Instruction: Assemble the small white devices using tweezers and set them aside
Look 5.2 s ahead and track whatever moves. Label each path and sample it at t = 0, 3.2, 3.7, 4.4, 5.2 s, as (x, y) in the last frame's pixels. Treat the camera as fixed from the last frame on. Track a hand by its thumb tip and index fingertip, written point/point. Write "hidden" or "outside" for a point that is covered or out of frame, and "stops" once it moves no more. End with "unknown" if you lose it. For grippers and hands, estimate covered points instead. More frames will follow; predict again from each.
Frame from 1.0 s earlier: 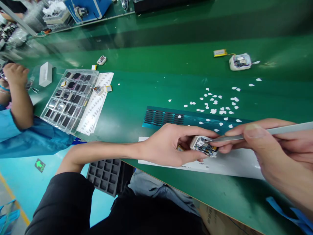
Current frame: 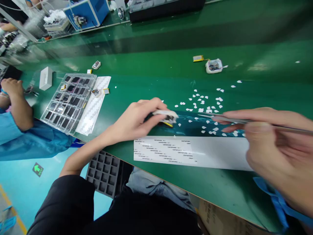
metal tweezers: (259, 124) hidden (211, 163) (208, 156) (212, 158)
small white device with yellow battery: (166, 117) (154, 111) (150, 114) (158, 112) (127, 66)
left hand: (167, 115)/(167, 116) (176, 113)/(161, 117) (184, 116)/(161, 120) (180, 117)/(179, 107) (168, 65)/(170, 60)

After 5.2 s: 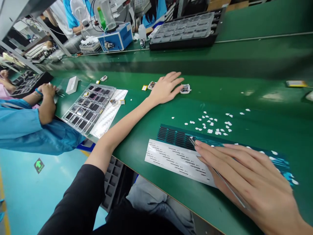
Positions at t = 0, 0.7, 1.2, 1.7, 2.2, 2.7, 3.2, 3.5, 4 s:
metal tweezers: (220, 175) (235, 177) (236, 184) (236, 182) (236, 181) (237, 188) (237, 181) (226, 177) (214, 175)
small white device with yellow battery: (185, 89) (179, 104) (200, 148) (194, 148) (194, 147) (195, 149) (196, 149) (193, 146) (192, 145)
left hand: (181, 87)/(183, 83) (181, 101)/(185, 97) (206, 146)/(220, 142) (198, 145)/(210, 145) (202, 145)/(204, 150) (205, 147)/(205, 150) (203, 146)/(205, 149) (197, 143)/(200, 142) (197, 151)/(200, 145)
right hand: (207, 160)/(201, 146) (214, 156)/(207, 144) (211, 156)/(209, 140) unknown

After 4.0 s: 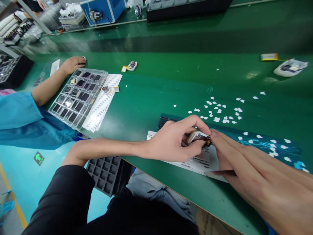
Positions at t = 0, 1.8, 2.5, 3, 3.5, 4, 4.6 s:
metal tweezers: (225, 173) (276, 162) (245, 152) (297, 139) (275, 152) (266, 151) (268, 149)
small white device with yellow battery: (199, 138) (203, 151) hidden hidden (210, 155) stops
left hand: (203, 144)/(207, 137) (193, 148)/(203, 151) (181, 151)/(199, 155) (189, 149)/(209, 158) (212, 166)/(230, 153) (216, 167)/(231, 145) (214, 167)/(227, 145)
right hand: (221, 157)/(218, 136) (250, 165)/(243, 154) (226, 157)/(219, 171) (265, 139)/(247, 156) (258, 146)/(236, 161) (294, 191)/(272, 179) (252, 142)/(232, 157)

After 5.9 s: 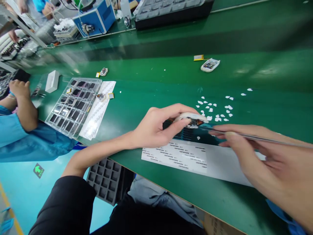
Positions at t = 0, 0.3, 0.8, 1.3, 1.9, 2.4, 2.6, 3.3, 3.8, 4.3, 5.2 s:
metal tweezers: (254, 138) (246, 136) (244, 131) (254, 134) (253, 147) (233, 176) (233, 176) (229, 175) (231, 177) (234, 164) (243, 168)
small white device with yellow battery: (192, 120) (186, 134) (187, 136) (186, 136) (169, 99) (181, 116) (180, 119) (182, 123) (184, 124) (185, 121) (147, 79)
left hand: (192, 121)/(199, 119) (187, 133)/(186, 135) (187, 136)/(188, 135) (187, 135)/(186, 137) (169, 95)/(173, 103) (197, 118)/(172, 119) (199, 122)/(173, 121) (188, 130)/(173, 125) (188, 131)/(174, 127) (189, 122)/(187, 112) (152, 67)/(154, 58)
right hand: (232, 137)/(214, 132) (214, 133)/(204, 135) (213, 132)/(204, 135) (217, 128)/(206, 122) (247, 168)/(242, 151) (220, 165)/(201, 145) (221, 167)/(200, 148) (219, 167)/(198, 147) (217, 168)/(200, 149) (217, 154)/(207, 139) (217, 152)/(214, 138)

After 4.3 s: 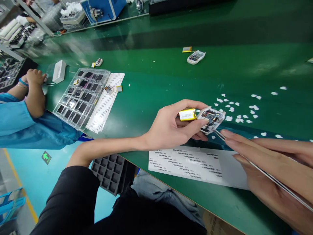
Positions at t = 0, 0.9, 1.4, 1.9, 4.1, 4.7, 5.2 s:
metal tweezers: (264, 172) (281, 180) (293, 178) (294, 178) (281, 180) (276, 177) (274, 183)
small white device with yellow battery: (211, 120) (143, 72) (124, 59) stops
small white device with yellow battery: (196, 57) (196, 57) (196, 57) (186, 59) (220, 154) stops
left hand: (211, 121)/(208, 110) (165, 58)/(169, 47) (177, 72)/(196, 56) (187, 64)/(189, 61) (227, 150)/(233, 155) (230, 147)/(236, 153) (225, 148)/(232, 153)
right hand: (240, 159)/(232, 141) (241, 157)/(249, 142) (248, 148)/(254, 135) (246, 146)/(257, 135) (248, 163)/(243, 147) (247, 154)/(246, 133) (242, 157)/(246, 137)

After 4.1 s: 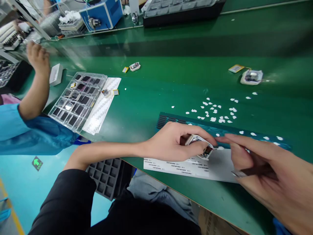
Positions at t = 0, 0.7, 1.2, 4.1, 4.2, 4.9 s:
metal tweezers: (254, 171) (247, 166) (244, 170) hidden (259, 168) (291, 150)
small white device with yellow battery: (201, 147) (201, 147) (201, 146) (201, 147) (206, 151) (211, 150)
left hand: (209, 146)/(214, 150) (211, 143)/(216, 148) (208, 144)/(214, 148) (209, 149)/(199, 144) (212, 150)/(200, 147) (221, 156)/(210, 150)
right hand: (230, 158)/(225, 144) (227, 149)/(222, 130) (222, 152)/(221, 133) unknown

